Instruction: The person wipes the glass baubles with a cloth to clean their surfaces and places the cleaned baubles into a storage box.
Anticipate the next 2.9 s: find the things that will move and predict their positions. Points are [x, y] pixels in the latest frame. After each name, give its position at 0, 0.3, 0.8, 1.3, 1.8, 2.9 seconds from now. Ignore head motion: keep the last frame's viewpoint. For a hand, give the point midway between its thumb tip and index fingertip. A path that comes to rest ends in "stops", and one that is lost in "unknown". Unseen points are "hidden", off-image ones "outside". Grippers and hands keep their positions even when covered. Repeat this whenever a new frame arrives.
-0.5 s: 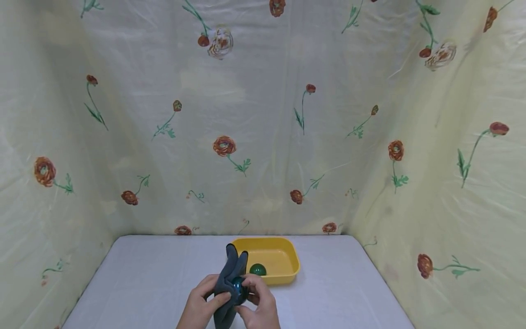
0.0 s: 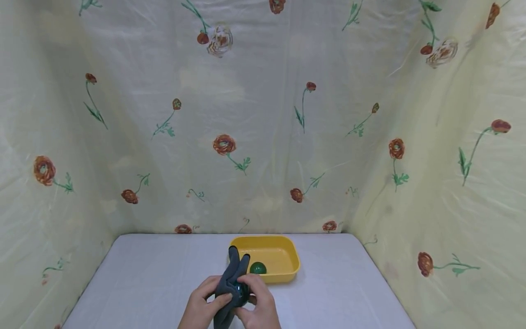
dark gray cloth: [228, 287] [228, 288] [226, 286] [224, 285] [219, 285] [203, 290]
teal blue glass bauble: [240, 293] [240, 294] [238, 292] [240, 288] [245, 280] [262, 263]
left hand: [247, 275] [246, 275] [243, 274] [239, 269] [229, 267] [215, 276]
right hand: [244, 282] [243, 282] [244, 281] [247, 276] [253, 268] [268, 254]

